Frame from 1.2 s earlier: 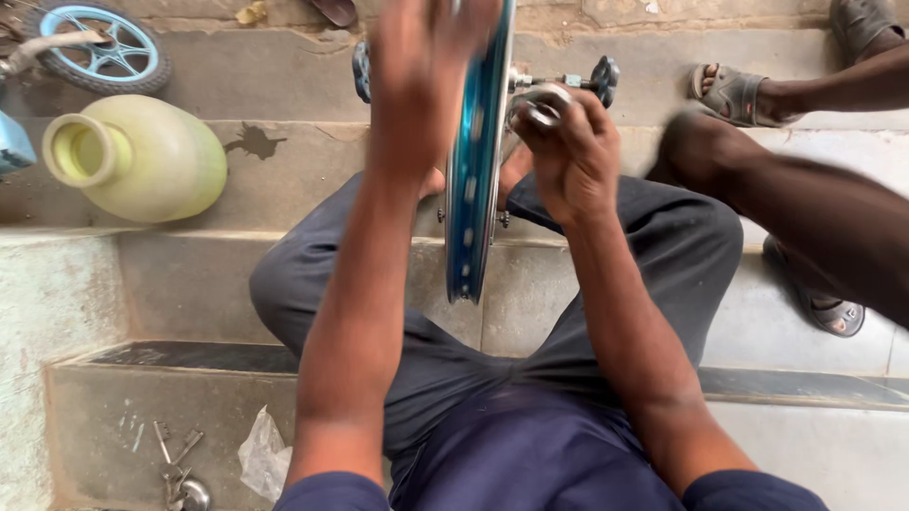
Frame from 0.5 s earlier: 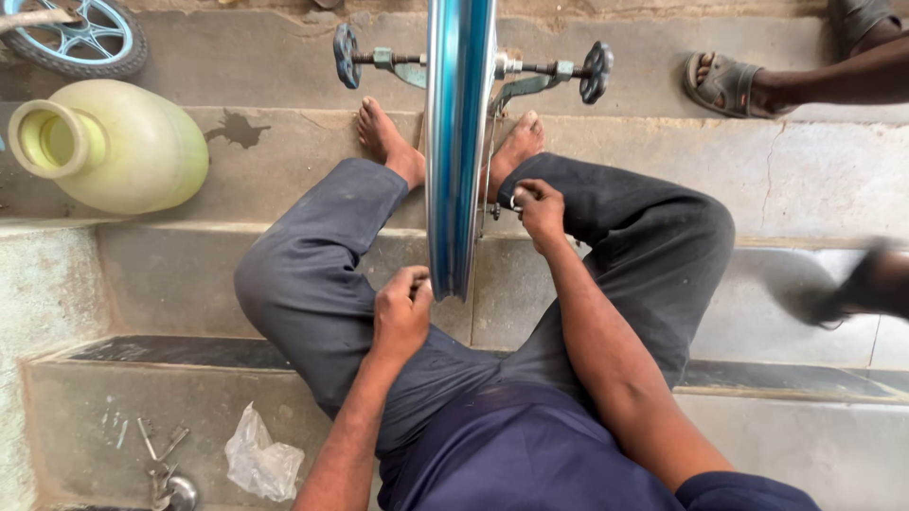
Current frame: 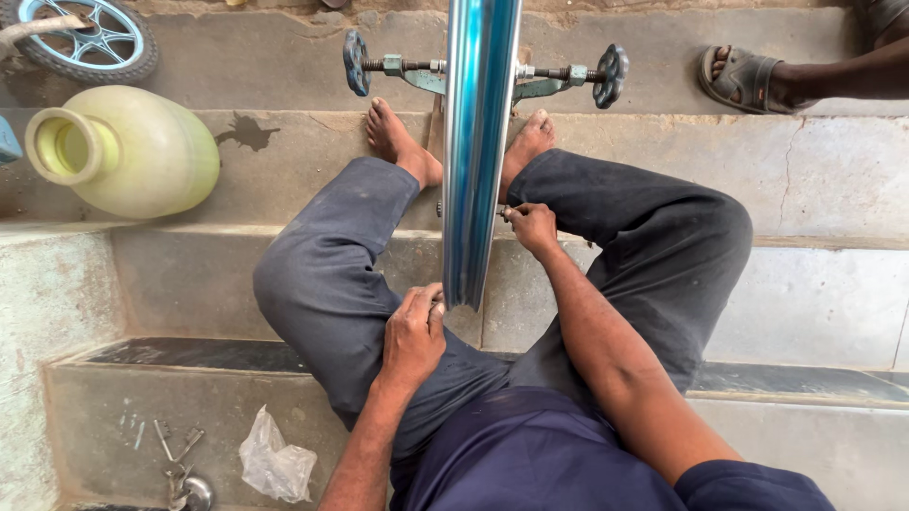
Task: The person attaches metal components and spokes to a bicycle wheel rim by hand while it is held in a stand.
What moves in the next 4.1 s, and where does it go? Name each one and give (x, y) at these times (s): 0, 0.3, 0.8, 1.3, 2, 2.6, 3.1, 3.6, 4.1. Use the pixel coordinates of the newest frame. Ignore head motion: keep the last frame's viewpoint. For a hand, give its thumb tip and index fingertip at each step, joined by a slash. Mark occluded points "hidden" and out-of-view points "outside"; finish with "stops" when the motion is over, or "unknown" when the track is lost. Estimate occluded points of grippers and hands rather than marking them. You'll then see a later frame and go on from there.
blue spoked bicycle wheel: (477, 125) (477, 121) (474, 121) (482, 110) (479, 46) stops
metal ring spoke wrench: (508, 214) (510, 210) (516, 236) (566, 191) (587, 40) hidden hidden hidden (555, 47)
left hand: (441, 306)/(442, 286) (441, 305)/(441, 284) (454, 308)/(447, 305) (458, 335)/(454, 321) (391, 56)/(375, 38) (404, 34)/(389, 46) outside (375, 54)/(370, 55) (351, 88)/(364, 70)
right hand: (507, 208)/(512, 211) (508, 210)/(512, 210) (507, 198)/(509, 211) (569, 185)/(567, 169) (582, 46)/(575, 53) (579, 49)/(575, 36) (565, 71)/(564, 56) (557, 57)/(564, 49) (560, 29)/(549, 41)

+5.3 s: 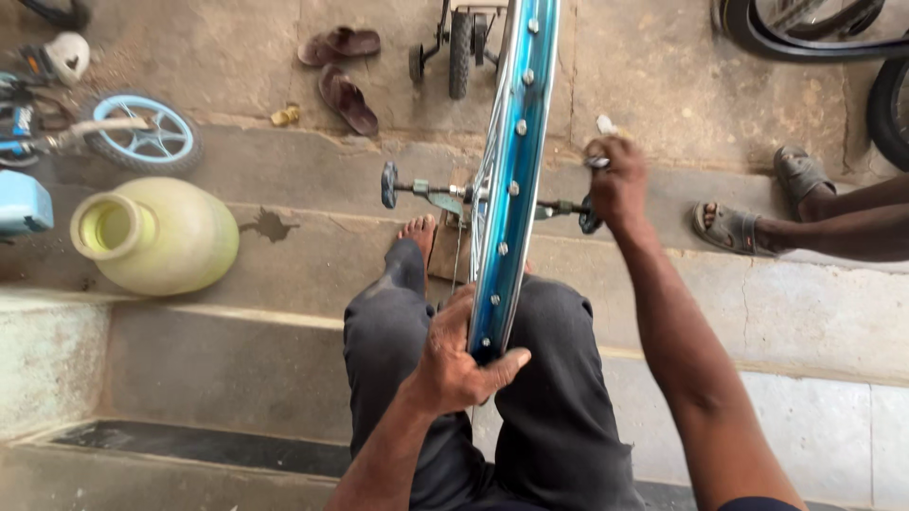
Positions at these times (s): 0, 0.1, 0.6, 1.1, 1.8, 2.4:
blue spoked bicycle wheel: (508, 177) (521, 179) (512, 169) (517, 182) (558, 181) (551, 200)
metal ring spoke wrench: (598, 160) (598, 175) (614, 241) (580, 283) (657, 220) (608, 228)
left hand: (524, 354)/(509, 312) (528, 363)/(515, 319) (525, 353)/(510, 317) (529, 364)/(524, 308) (563, 348)/(545, 309) (470, 198)/(470, 193)
right hand: (591, 161)/(590, 157) (586, 175)/(583, 159) (615, 230)/(610, 230) (577, 266)/(585, 242) (659, 171)/(626, 114) (581, 185)/(582, 140)

